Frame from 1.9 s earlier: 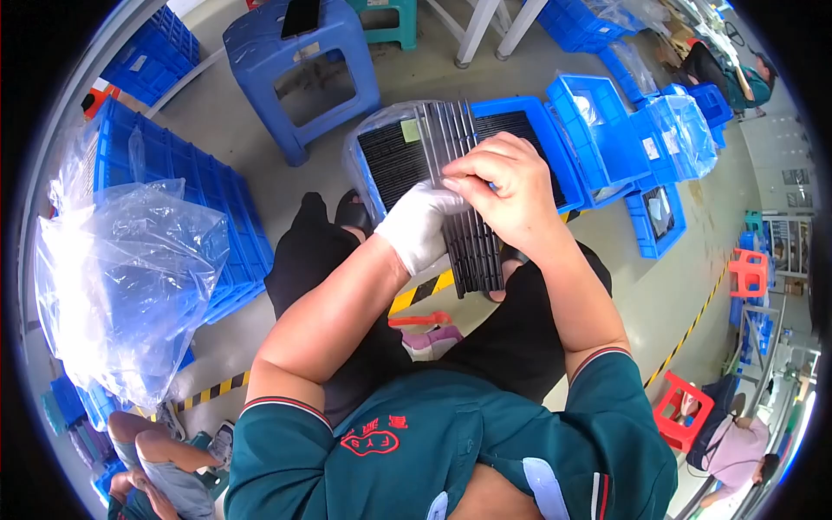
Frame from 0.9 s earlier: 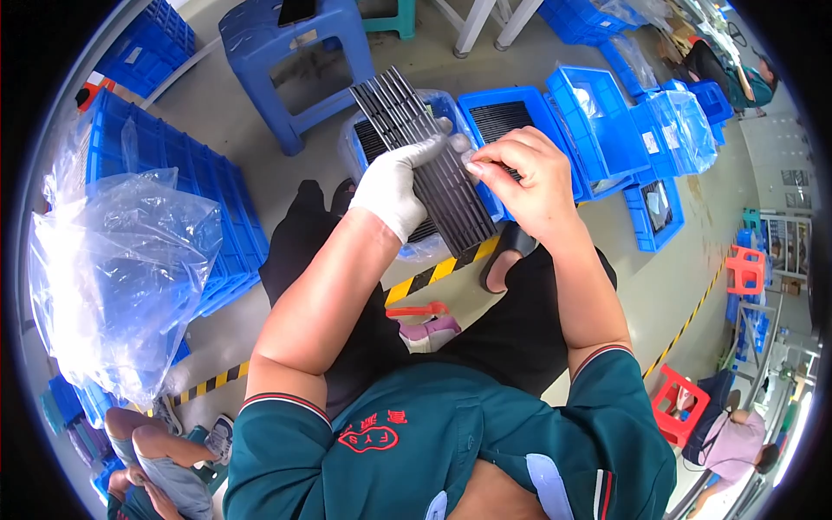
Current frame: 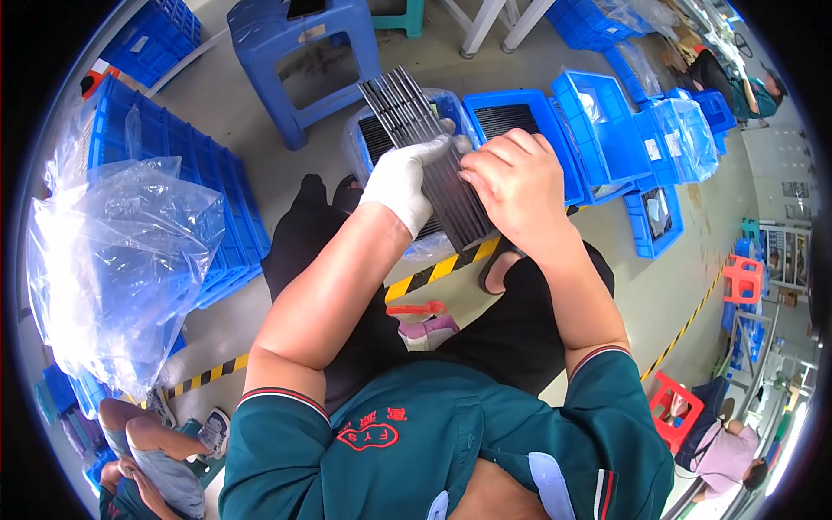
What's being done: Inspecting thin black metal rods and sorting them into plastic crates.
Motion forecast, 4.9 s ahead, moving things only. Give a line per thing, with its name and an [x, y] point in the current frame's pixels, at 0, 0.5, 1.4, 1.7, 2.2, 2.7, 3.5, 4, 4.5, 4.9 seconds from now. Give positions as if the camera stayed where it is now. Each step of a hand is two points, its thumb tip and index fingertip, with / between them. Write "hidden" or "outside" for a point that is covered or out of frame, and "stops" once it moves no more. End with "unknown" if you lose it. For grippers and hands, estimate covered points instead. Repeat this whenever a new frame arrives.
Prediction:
right hand: [469, 175]/[474, 169] [472, 164]/[477, 157] [464, 166]/[470, 160] [456, 181]/[455, 176] [459, 167]/[464, 158] [452, 176]/[456, 164] [452, 170]/[459, 160] stops

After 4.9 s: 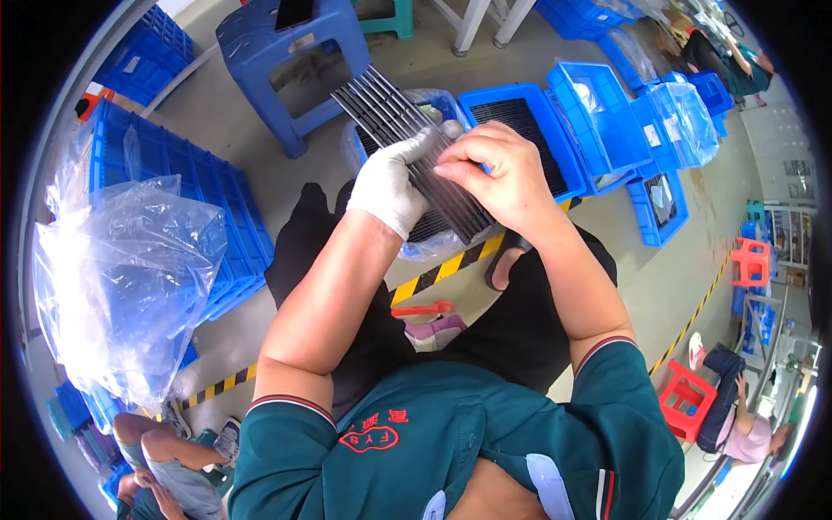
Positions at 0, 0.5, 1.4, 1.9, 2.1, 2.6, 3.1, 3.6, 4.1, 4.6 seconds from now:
bundle of thin black rods: [415, 156] [418, 157] [415, 153] [407, 159] [415, 146] [431, 167] [499, 159] [502, 162] [519, 164] [518, 158]
small metal pin tool: hidden hidden hidden hidden hidden hidden hidden [627, 286] [635, 264] [636, 268]
left hand: [424, 128]/[438, 121] [429, 131]/[446, 124] [429, 129]/[446, 122] [422, 135]/[437, 125] [427, 125]/[443, 117] [437, 135]/[449, 142] [518, 147]/[514, 153] [507, 167]/[505, 167] [525, 169]/[523, 156] [520, 165]/[520, 150]
right hand: [447, 169]/[451, 159] [449, 174]/[451, 163] [442, 177]/[446, 166] [435, 183]/[439, 173] [436, 178]/[442, 168] [516, 203]/[523, 202] [586, 272]/[587, 267] [630, 297]/[634, 282] [645, 274]/[641, 265] [646, 279]/[642, 269]

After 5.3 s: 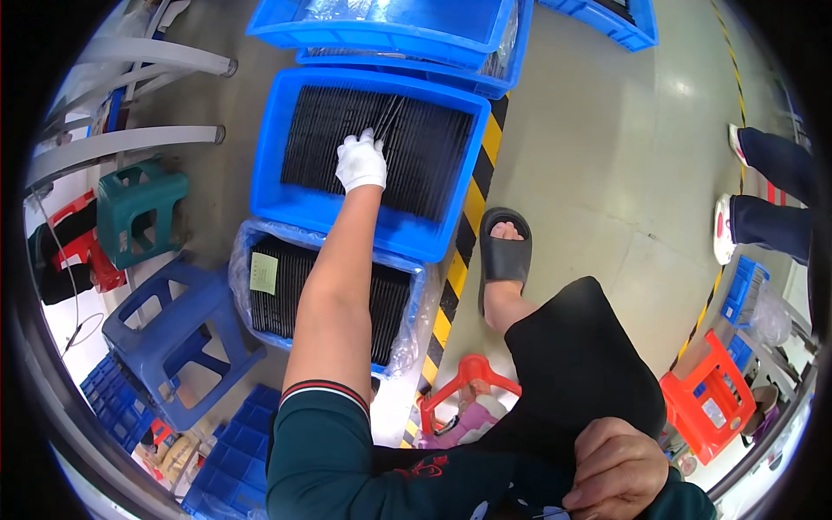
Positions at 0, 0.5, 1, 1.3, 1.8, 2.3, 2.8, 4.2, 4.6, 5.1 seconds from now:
bundle of thin black rods: hidden hidden hidden hidden hidden hidden hidden [316, 308] [339, 468] outside
small metal pin tool: [551, 512] [551, 514] [544, 510] [545, 513] outside outside outside outside outside outside
left hand: [378, 144]/[368, 134] [378, 144]/[363, 134] [376, 148]/[368, 145] [391, 146]/[389, 141] [397, 176]/[389, 170] [316, 317]/[292, 310] [299, 309]/[279, 299] [322, 308]/[323, 303] [350, 477]/[350, 450] outside
right hand: outside/[571, 502] outside/[570, 503] outside/[562, 501] outside/[563, 503] outside/[563, 515] outside outside outside [393, 513]/[384, 487] outside

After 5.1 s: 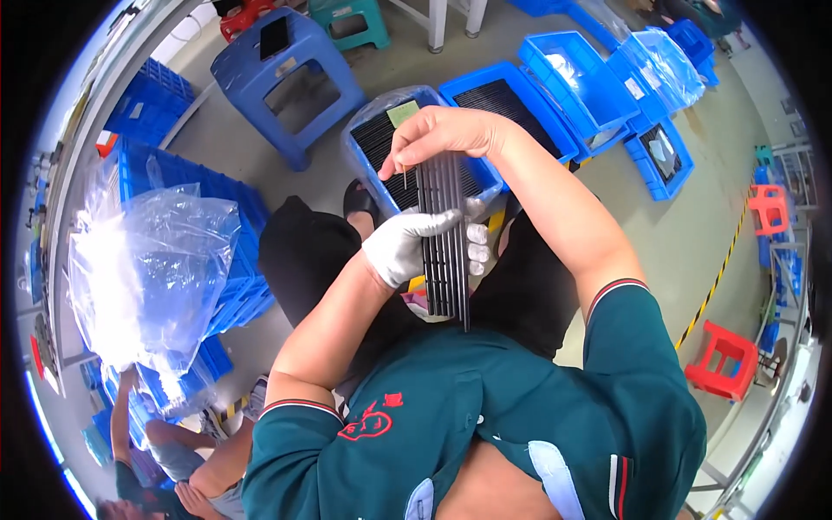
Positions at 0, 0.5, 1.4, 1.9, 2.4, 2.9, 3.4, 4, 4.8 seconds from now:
bundle of thin black rods: [443, 231] [384, 125] [400, 139] [442, 164] [448, 171] stops
left hand: [453, 208]/[480, 205] [368, 91]/[385, 86] [410, 121]/[424, 105] [459, 157]/[482, 150] [464, 164]/[486, 157] [461, 167]/[482, 157] [461, 169]/[481, 157] [458, 166]/[477, 156] [458, 166]/[474, 152]
right hand: [404, 161]/[401, 168] [488, 87]/[472, 91] [458, 65]/[447, 62] [421, 110]/[418, 104] [427, 119]/[421, 105] [429, 118]/[423, 104] [432, 111]/[426, 101] [435, 108]/[431, 98] [440, 103]/[435, 95]

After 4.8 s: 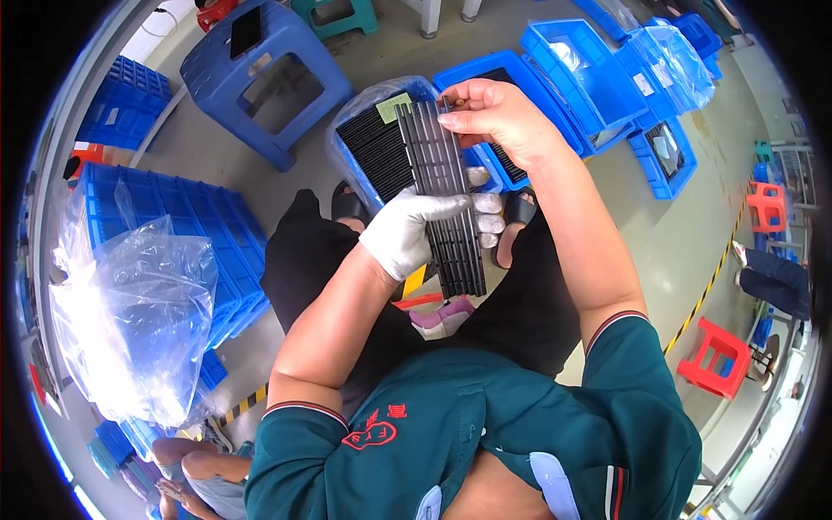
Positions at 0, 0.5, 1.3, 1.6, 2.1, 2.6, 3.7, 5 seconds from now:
bundle of thin black rods: [443, 199] [439, 198] [417, 187] [417, 186] [415, 186] stops
left hand: [463, 198]/[481, 175] [462, 200]/[477, 173] [441, 179]/[452, 162] [440, 179]/[449, 160] [437, 178]/[447, 160] [434, 172]/[441, 157] stops
right hand: [442, 116]/[435, 102] [451, 100]/[441, 89] [440, 143]/[433, 134] [437, 144]/[436, 133] [434, 143]/[431, 132] [423, 155]/[427, 146] [428, 149]/[429, 138] [415, 152]/[421, 146]

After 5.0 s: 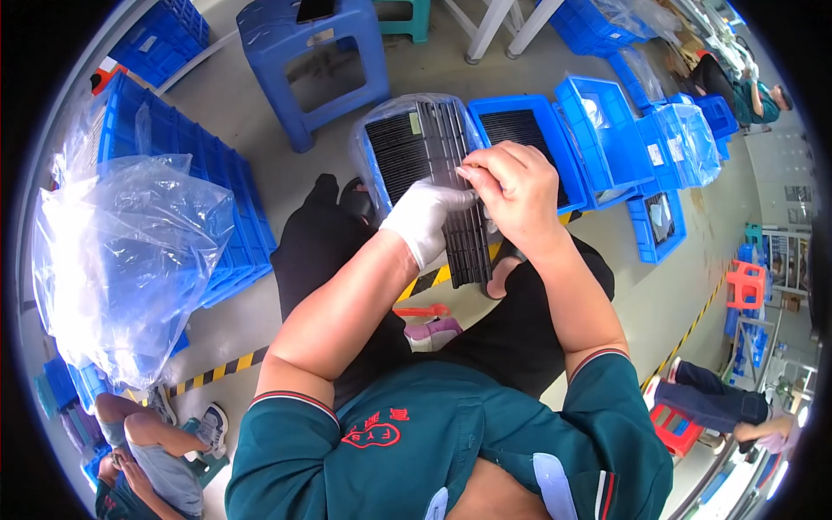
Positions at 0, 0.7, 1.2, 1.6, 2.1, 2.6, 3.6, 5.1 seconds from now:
bundle of thin black rods: [455, 194] [455, 193] [455, 191] [458, 193] [458, 194] [463, 192] [464, 192] [472, 200]
left hand: [471, 191]/[477, 176] [470, 191]/[477, 176] [473, 183]/[481, 172] [473, 185]/[478, 172] [473, 189]/[476, 176] [478, 188]/[487, 173] [480, 189]/[485, 172] [486, 206]/[491, 195]
right hand: [468, 168]/[476, 164] [468, 167]/[477, 164] [478, 159]/[486, 159] [466, 161]/[474, 157] [458, 173]/[468, 171] [471, 161]/[477, 156] [466, 164]/[473, 158] [465, 180]/[483, 180]

